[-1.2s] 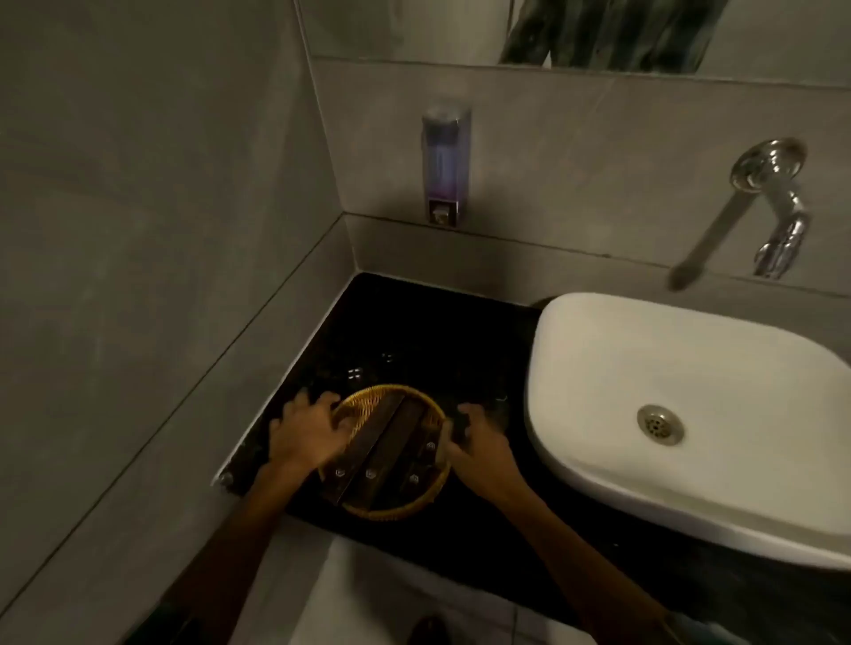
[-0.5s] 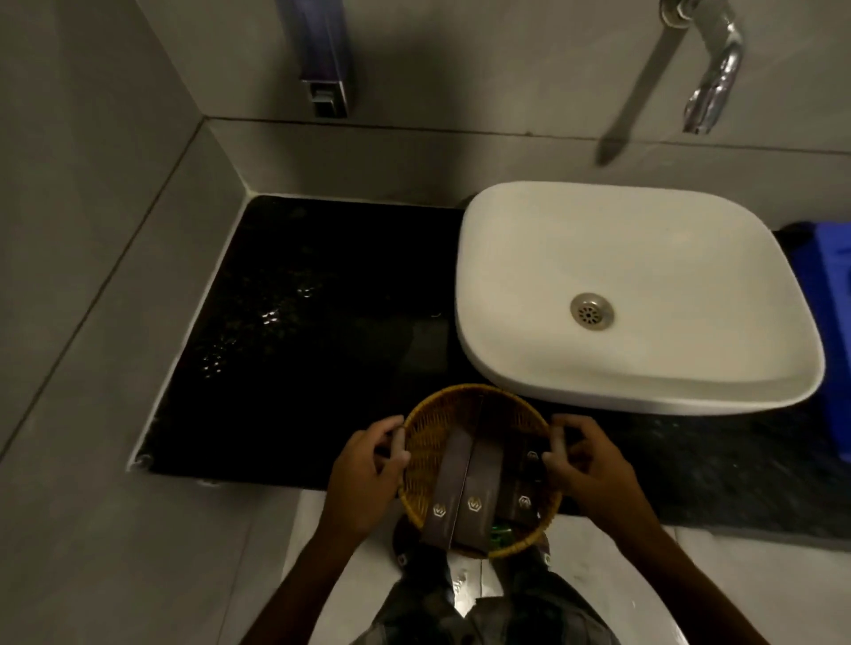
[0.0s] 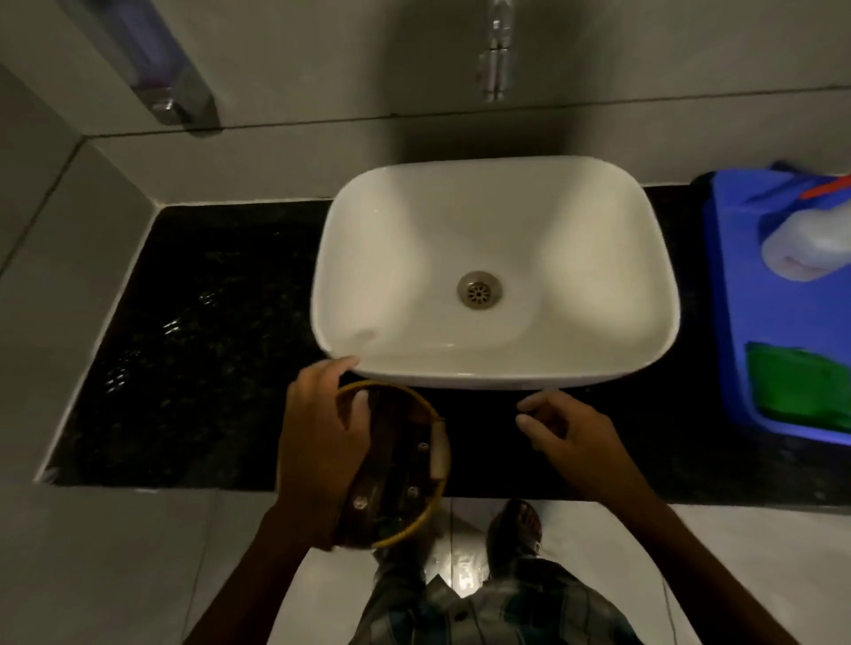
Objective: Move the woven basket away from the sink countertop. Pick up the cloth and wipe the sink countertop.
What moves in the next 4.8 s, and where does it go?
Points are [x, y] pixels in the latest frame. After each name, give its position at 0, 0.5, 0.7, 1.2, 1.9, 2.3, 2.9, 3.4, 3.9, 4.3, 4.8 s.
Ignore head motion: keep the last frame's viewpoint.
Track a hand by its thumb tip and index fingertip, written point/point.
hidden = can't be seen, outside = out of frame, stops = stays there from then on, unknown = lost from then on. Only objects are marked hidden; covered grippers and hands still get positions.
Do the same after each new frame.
round woven basket with brown boxes: [386, 464] [366, 442] stops
folded green cloth: [800, 386] [849, 386] [827, 373] [798, 311] [77, 427] [85, 416] [168, 310] [160, 269] [213, 324] [184, 245] [230, 299]
left hand: [359, 394]/[355, 360] [803, 368]/[814, 356] [782, 411]/[782, 394] [728, 304]/[703, 269] [92, 422]/[73, 392] [141, 419]/[118, 392] [211, 336]/[193, 302] [192, 282]/[178, 256] [241, 342]/[240, 314] [216, 249]/[214, 235] [265, 321]/[271, 293]
right hand: [519, 422]/[518, 412] [831, 387]/outside [799, 388]/[842, 385] [796, 313]/[795, 280] [131, 417]/[130, 392] [247, 359]/[282, 334] [267, 354]/[303, 333] [258, 353]/[296, 332] [301, 338]/[338, 320] [265, 350]/[303, 331] [280, 354]/[290, 337]

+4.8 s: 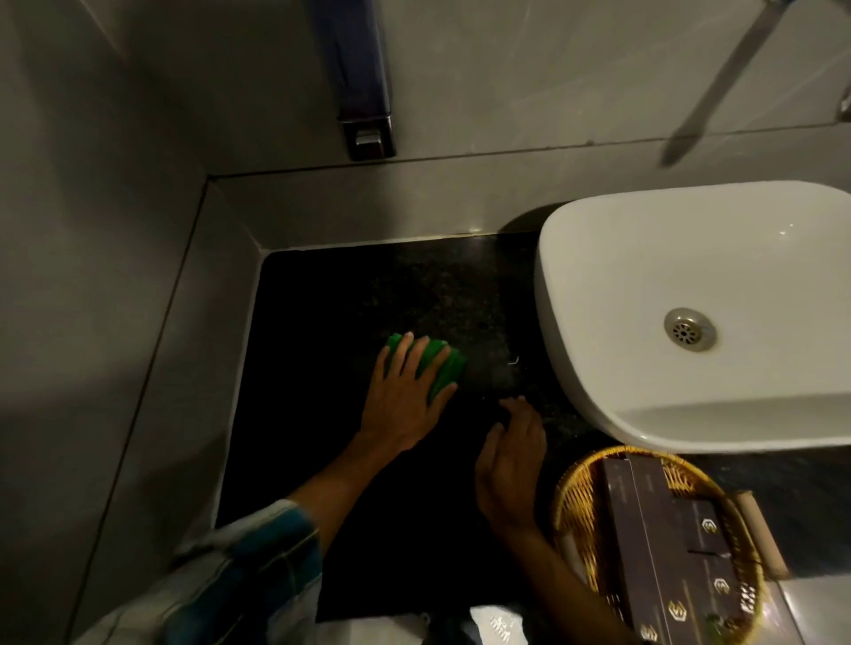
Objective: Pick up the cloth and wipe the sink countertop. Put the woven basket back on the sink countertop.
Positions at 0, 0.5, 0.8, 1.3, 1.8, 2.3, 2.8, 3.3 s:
round woven basket with brown boxes: [658, 548] [658, 548] [658, 548] [658, 548] [658, 548] [658, 548] [658, 548] [650, 567]
folded green cloth: [428, 363] [474, 474] [509, 371] [518, 432] [447, 351] [454, 283] [400, 313] [399, 322]
left hand: [446, 383]/[437, 349] [503, 501]/[499, 456] [536, 401]/[523, 362] [538, 456]/[530, 417] [465, 369]/[455, 336] [468, 297]/[460, 269] [464, 342]/[440, 307] [552, 574]/[519, 508]
right hand: [498, 426]/[499, 403] [577, 454]/[556, 452] [825, 444]/[784, 415] [736, 456]/[718, 418] [586, 440]/[621, 379] [585, 438]/[613, 380] [650, 444]/[661, 388] [711, 535]/[715, 497]

